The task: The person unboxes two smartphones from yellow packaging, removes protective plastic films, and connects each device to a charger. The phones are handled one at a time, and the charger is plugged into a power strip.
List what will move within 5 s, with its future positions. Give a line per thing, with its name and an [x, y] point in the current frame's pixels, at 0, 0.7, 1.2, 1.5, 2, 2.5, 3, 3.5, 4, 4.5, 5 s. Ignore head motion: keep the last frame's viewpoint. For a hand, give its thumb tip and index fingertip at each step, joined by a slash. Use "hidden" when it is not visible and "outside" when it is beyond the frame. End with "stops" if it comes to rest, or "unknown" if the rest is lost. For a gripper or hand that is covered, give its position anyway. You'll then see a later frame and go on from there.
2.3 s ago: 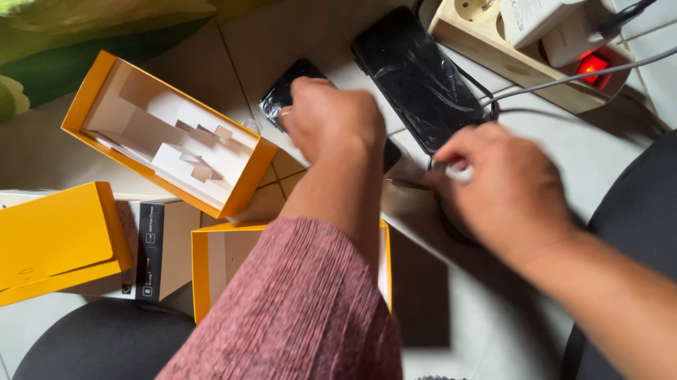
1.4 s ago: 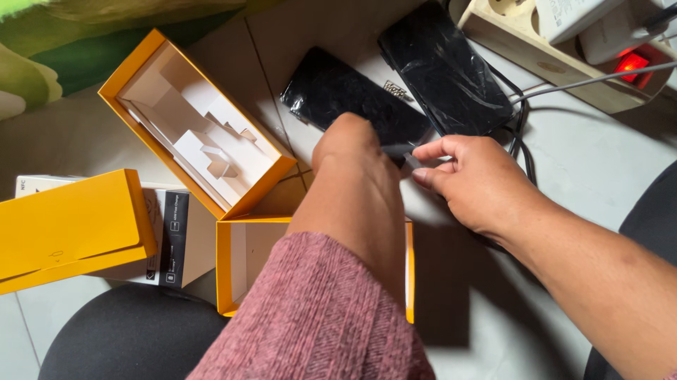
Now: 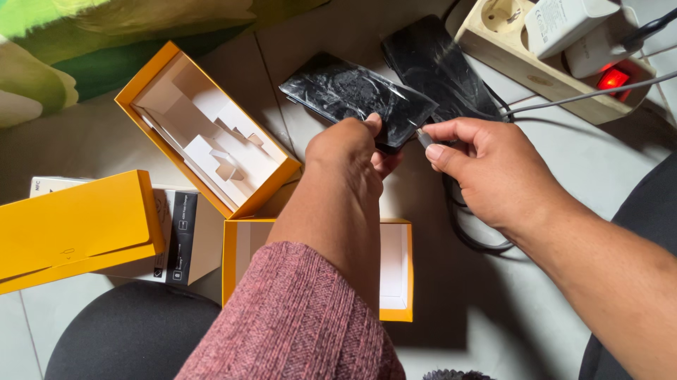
black phone in plastic film: [358, 99] [358, 100] [354, 113] [351, 112] [353, 118] [353, 110] [345, 108] [346, 114] [349, 108] [334, 103] [334, 103]
black phone in plastic film: [439, 72] [439, 72] [439, 72] [439, 72] [439, 72] [439, 72] [439, 72] [439, 72] [439, 72] [439, 72] [484, 68]
yellow box with white insert: [207, 130] [207, 130] [207, 130] [207, 130] [207, 130] [207, 130] [201, 113] [212, 123] stops
black charging cable: [465, 216] [467, 217] [520, 174] [520, 179] [516, 169] [515, 167] [511, 160] [514, 153] [521, 149] [490, 193] [483, 201]
left hand: [371, 117]/[379, 123] [374, 119]/[376, 134] [373, 142]/[373, 155] [359, 159]/[348, 164] [360, 168]/[348, 170] [368, 161]/[357, 141] [361, 155]/[350, 131] [351, 153]/[346, 136] [359, 156]/[352, 136] [386, 127]/[375, 97] [416, 78]/[395, 80]
right hand: [430, 152]/[421, 139] [427, 164]/[423, 151] [417, 183]/[425, 175] [413, 178]/[422, 169] [416, 184]/[429, 157] [417, 191]/[429, 186] [419, 186]/[425, 175] [423, 182]/[425, 170] [430, 164]/[426, 148] [510, 147]/[539, 125] [488, 174]/[502, 162]

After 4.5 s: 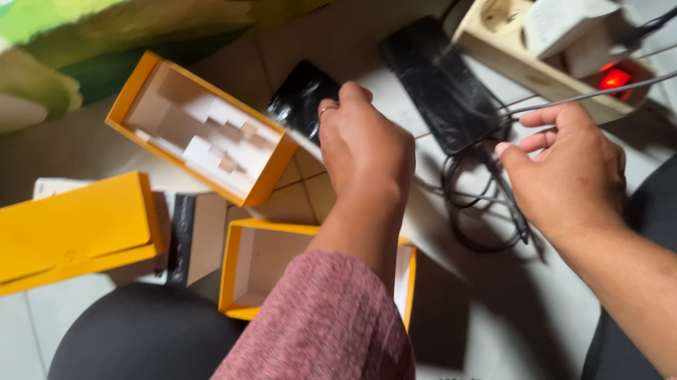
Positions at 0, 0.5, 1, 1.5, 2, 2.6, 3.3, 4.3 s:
black phone in plastic film: [439, 84] [443, 78] [429, 80] [408, 62] [414, 51] [421, 59] [421, 60] [402, 74]
black charging cable: [481, 195] [473, 204] [482, 194] [473, 184] stops
small white charger: [596, 51] [596, 51] [596, 51] [596, 51] [596, 51] [564, 60] [558, 54] [592, 99]
left hand: [376, 133]/[364, 103] [405, 84]/[385, 86] [405, 94]/[390, 95] [385, 77]/[373, 74] [398, 76]/[379, 71] [406, 82]/[383, 79] [406, 78]/[382, 81] [388, 90]/[366, 89]
right hand: [499, 149]/[527, 127] [478, 177]/[492, 164] [484, 169]/[501, 170] [507, 167]/[519, 164] [580, 122]/[615, 102] [551, 97]/[563, 41] [536, 94]/[558, 44] [574, 120]/[562, 116]

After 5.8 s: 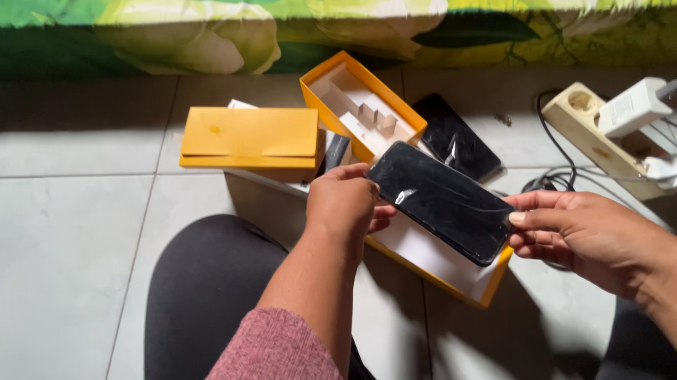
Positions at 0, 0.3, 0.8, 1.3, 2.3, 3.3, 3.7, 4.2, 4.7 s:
black phone in plastic film: [442, 203] [440, 221] [439, 233] [438, 252] [405, 255] [405, 255] [405, 255] [405, 255] [431, 219]
yellow box tray: [439, 259] [439, 259] [439, 259] [439, 259] [439, 259] [439, 259] [439, 259] [415, 253] [440, 233]
flat yellow cardboard lid: [251, 137] [251, 137] [251, 137] [251, 137] [251, 137] [292, 81] [289, 96] [333, 68] [333, 68]
white C75x box sleeve: [323, 158] [323, 158] [323, 158] [323, 158] [288, 181] [296, 130] [288, 145] [286, 133] [270, 128]
left hand: [374, 189]/[367, 166] [370, 209]/[364, 194] [389, 210]/[391, 215] [401, 202]/[373, 207] [321, 185]/[332, 188] [332, 149]/[298, 165] [321, 145]/[312, 159] [323, 148]/[294, 175] [285, 126]/[291, 142]
right hand: [519, 216]/[507, 214] [516, 231]/[504, 228] [505, 240]/[495, 234] [490, 242]/[485, 239] [444, 203]/[451, 201] [358, 200]/[378, 149] [402, 270]/[415, 190] [449, 308]/[424, 225] [473, 284]/[444, 184]

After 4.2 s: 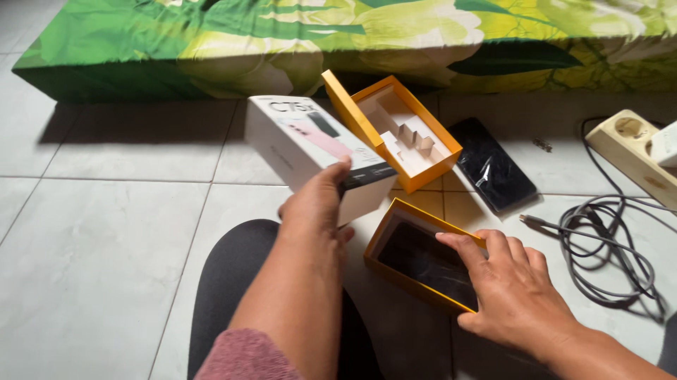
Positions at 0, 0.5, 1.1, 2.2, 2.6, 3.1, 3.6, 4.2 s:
black phone in plastic film: [425, 264] [447, 229] [448, 214] [420, 219] [411, 204] [400, 199] [415, 198] hidden
yellow box tray: [434, 262] [452, 241] [453, 230] [424, 246] [411, 228] [401, 205] [423, 198] [448, 215]
white C75x box sleeve: [315, 148] [302, 143] [306, 132] [308, 132] [321, 136] [283, 120] [331, 130] [387, 151]
left hand: [348, 161]/[322, 185] [314, 142]/[320, 156] [320, 135]/[335, 146] [336, 143]/[334, 164] [351, 155]/[355, 176] [325, 148]/[340, 166] [369, 160]/[383, 175] [431, 187]/[433, 209]
right hand: [469, 319]/[445, 236] [487, 292]/[460, 196] [489, 282]/[454, 197] [422, 281]/[444, 207] [410, 261]/[444, 176] [459, 220]/[464, 181] [453, 195]/[463, 181] [453, 184]/[472, 173]

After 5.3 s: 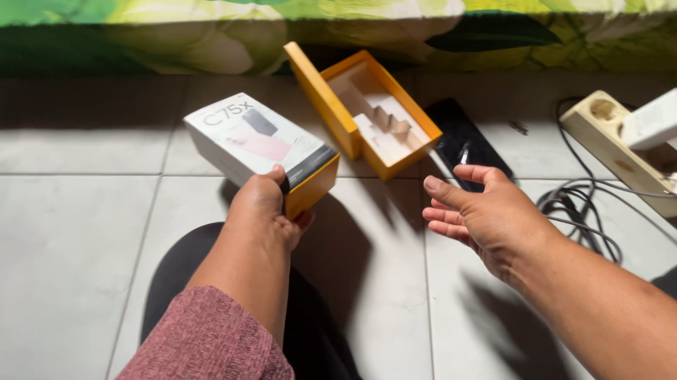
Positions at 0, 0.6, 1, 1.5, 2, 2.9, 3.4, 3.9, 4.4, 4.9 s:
black phone in plastic film: [469, 140] [469, 140] [473, 130] [484, 153] [560, 129] [596, 132] [606, 122] [596, 122] [553, 132] [509, 132]
white C75x box sleeve: [257, 146] [260, 162] stops
large white charger with grey cable: [651, 121] [651, 121] [651, 121] [651, 121] outside outside outside outside [592, 175] [570, 194]
left hand: [278, 168]/[283, 172] [406, 175]/[379, 172] [465, 158]/[452, 169] [476, 178]/[452, 183] [543, 152]/[529, 160] [564, 155]/[556, 167] [568, 146]/[561, 155] [561, 146]/[554, 160] [519, 158]/[514, 170] [486, 156]/[483, 172]
right hand: [429, 176]/[458, 175] [503, 202]/[518, 184] [493, 183]/[525, 158] [506, 201]/[529, 185] outside [645, 141]/[675, 151] [636, 138]/[664, 148] [658, 134]/outside [590, 180]/[582, 188] [573, 196]/[625, 198]

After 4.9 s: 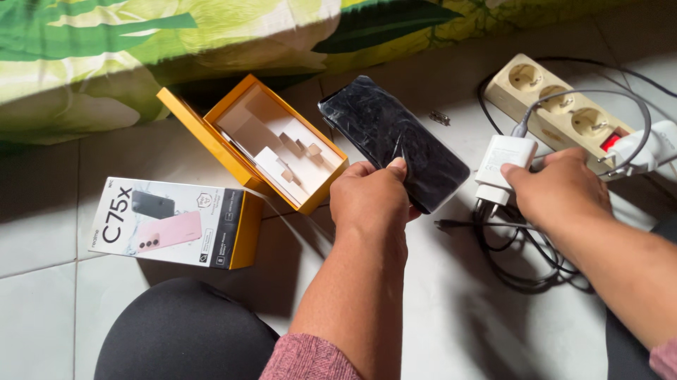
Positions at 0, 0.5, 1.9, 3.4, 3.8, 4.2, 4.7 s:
black phone in plastic film: [394, 142] [330, 127] [318, 138] hidden hidden hidden hidden
yellow box with white insert: [276, 145] [276, 145] [305, 129] [322, 176] [331, 166] stops
flat yellow cardboard lid: [212, 140] [212, 140] [208, 114] [317, 167] [335, 158] stops
large white charger with grey cable: [504, 169] [489, 154] stops
left hand: [400, 158]/[403, 174] [330, 144]/[332, 147] [270, 152]/[260, 155] [329, 224]/[305, 194] [338, 204]/[338, 197] [340, 202]/[340, 200] [327, 199]/[329, 192]
right hand: [507, 170]/[556, 161] [384, 137]/[368, 131] [336, 192]/[355, 90] [378, 187]/[378, 177] [392, 174]/[393, 166] [390, 177]/[391, 167] [389, 179]/[385, 157]

